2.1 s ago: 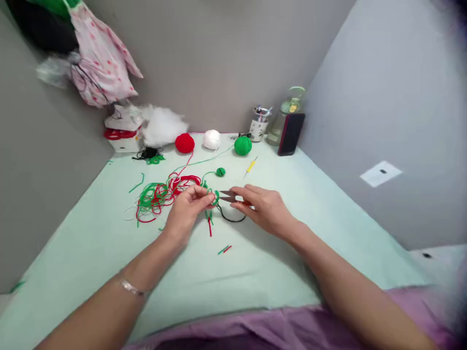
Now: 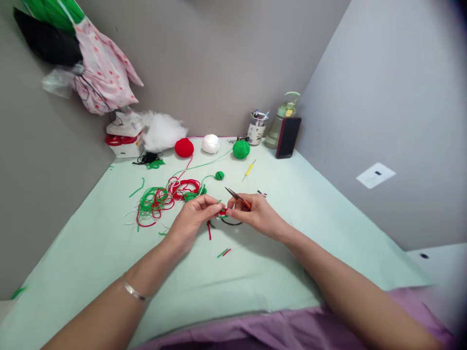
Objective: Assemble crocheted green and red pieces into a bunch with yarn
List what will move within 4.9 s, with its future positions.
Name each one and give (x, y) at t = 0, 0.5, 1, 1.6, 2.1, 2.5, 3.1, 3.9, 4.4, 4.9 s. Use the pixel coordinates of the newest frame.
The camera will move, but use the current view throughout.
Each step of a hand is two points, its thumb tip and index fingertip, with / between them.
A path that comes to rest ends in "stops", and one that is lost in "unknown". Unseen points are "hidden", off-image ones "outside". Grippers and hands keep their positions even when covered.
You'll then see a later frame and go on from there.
orange thread snips: (239, 199) (269, 174) (284, 184) stops
crocheted watermelon slice: (223, 211) (178, 191) (136, 212) stops
black yarn strand with needle: (231, 224) (231, 224) (231, 224) (227, 221) (219, 208) (214, 207) (210, 208) (222, 172) (244, 174) (245, 216)
left hand: (222, 204)/(218, 207) (178, 170)/(177, 176) (155, 186)/(148, 181) (204, 209)/(205, 214) (188, 180)/(186, 182) (181, 176)/(179, 178) (176, 174)/(174, 176) (171, 171)/(167, 173) (172, 171)/(169, 173) unknown
right hand: (226, 211)/(230, 214) (266, 179)/(265, 179) (241, 207)/(243, 212) (245, 206)/(246, 211) (244, 202)/(241, 203) (238, 207)/(237, 212) (238, 221)/(235, 223) (274, 164)/(275, 162) (288, 156)/(290, 158) (287, 155)/(285, 161)

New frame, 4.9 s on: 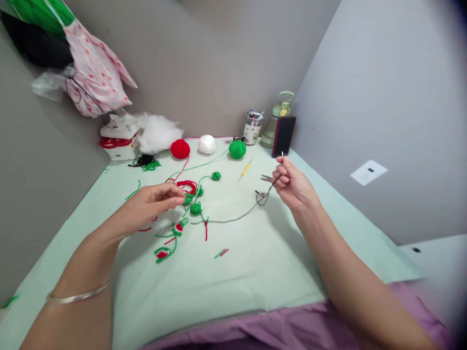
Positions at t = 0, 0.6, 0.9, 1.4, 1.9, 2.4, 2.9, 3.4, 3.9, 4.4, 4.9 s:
crocheted watermelon slice: (178, 228) (179, 222) (190, 198) (208, 207) (209, 210) (208, 211) (212, 205) (213, 205) (217, 205) stops
black yarn strand with needle: (241, 216) (237, 210) (235, 210) (219, 217) (219, 217) (219, 217) (225, 215) (225, 216) (234, 221) (233, 221) (224, 217)
right hand: (282, 155)/(280, 160) (272, 162)/(270, 166) (253, 174)/(250, 176) (224, 214)/(215, 213) (225, 215)/(216, 218) (225, 216)/(218, 218) (227, 209)/(221, 211) (229, 213)/(221, 216) (226, 209)/(222, 212) (224, 207)/(224, 210) (222, 213)/(223, 214)

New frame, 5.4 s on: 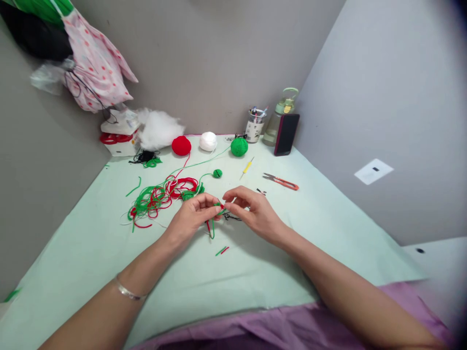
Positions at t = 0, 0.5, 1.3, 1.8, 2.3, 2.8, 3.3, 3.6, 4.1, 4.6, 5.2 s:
crocheted watermelon slice: (222, 209) (228, 223) (221, 212) (221, 211) (221, 204) (221, 210) (217, 208) (223, 210) (220, 212) (221, 215) (223, 216)
black yarn strand with needle: (231, 217) (238, 212) (232, 221) (228, 221) (227, 219) (229, 220) (228, 218) (233, 200) (234, 200) (251, 190) (254, 190)
left hand: (224, 206)/(220, 205) (231, 223)/(226, 221) (225, 209)/(218, 211) (224, 208)/(218, 211) (222, 203)/(217, 202) (224, 205)/(221, 209) (220, 202)/(216, 205) (226, 209)/(225, 208) (225, 212)/(219, 213) (225, 215)/(220, 216) (227, 213)/(220, 217)
right hand: (227, 205)/(225, 205) (251, 175)/(252, 182) unknown

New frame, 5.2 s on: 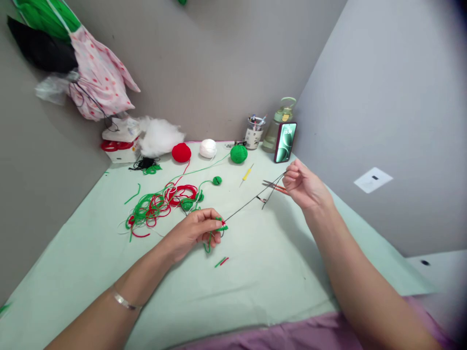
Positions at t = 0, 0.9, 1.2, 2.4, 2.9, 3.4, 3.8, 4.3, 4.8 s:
crocheted watermelon slice: (222, 226) (222, 227) (223, 228) (222, 227) (222, 227) (222, 226) (220, 219) (215, 214) (216, 216)
black yarn strand with needle: (253, 199) (258, 204) (249, 203) (249, 203) (249, 203) (249, 203) (249, 203) (240, 209) (251, 199)
left hand: (226, 223)/(219, 226) (226, 226)/(220, 228) (227, 227)/(221, 229) (225, 224)/(220, 227) (225, 225)/(220, 228) (225, 224)/(220, 227) (222, 216)/(219, 220) (216, 211)/(213, 211) (218, 213)/(214, 215)

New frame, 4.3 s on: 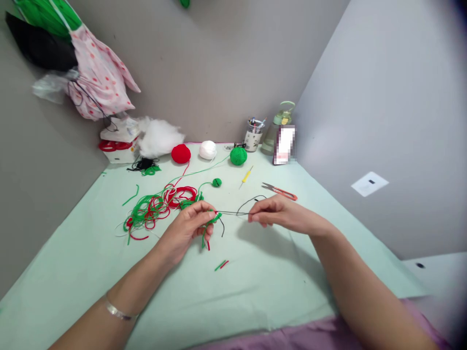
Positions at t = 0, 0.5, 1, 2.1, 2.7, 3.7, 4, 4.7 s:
crocheted watermelon slice: (216, 217) (217, 219) (212, 215) (215, 219) (218, 222) (225, 238) (226, 239) (226, 231)
black yarn strand with needle: (241, 212) (251, 202) (251, 198) (249, 208) (253, 210) (271, 210) (271, 211) (264, 218)
left hand: (217, 214)/(214, 214) (219, 216)/(215, 217) (214, 213)/(211, 211) (217, 216)/(214, 216) (219, 220)/(217, 221) (229, 235)/(223, 237) (230, 237)/(223, 238) (229, 230)/(223, 231)
right hand: (252, 219)/(251, 226) (286, 192)/(282, 197) (285, 187)/(283, 192) (272, 201)/(269, 202) (281, 174)/(277, 180) (327, 164)/(333, 168) (329, 161)/(334, 169) (297, 165)/(299, 170)

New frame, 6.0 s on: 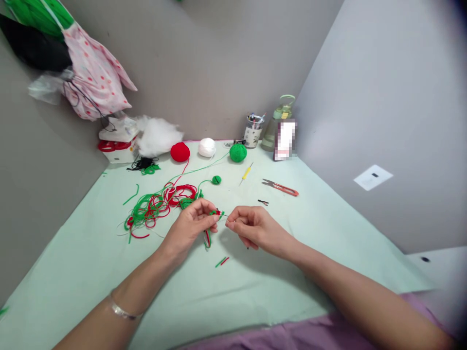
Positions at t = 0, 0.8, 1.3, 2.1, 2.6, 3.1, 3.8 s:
crocheted watermelon slice: (217, 214) (217, 224) (218, 213) (224, 224) (220, 216) (222, 221) (225, 222)
black yarn strand with needle: (244, 243) (247, 250) (245, 247) (234, 224) (234, 233) (236, 242) (237, 240)
left hand: (221, 216)/(213, 213) (217, 224)/(218, 223) (218, 217)/(215, 212) (216, 222)/(226, 225) (217, 218)/(220, 216) (213, 223)/(223, 221) (215, 224)/(225, 222)
right hand: (228, 223)/(231, 231) (228, 226)/(228, 229) (226, 219)/(226, 223) (236, 217)/(226, 202) (242, 234)/(253, 244) (225, 229)/(226, 229) (226, 225)/(228, 222)

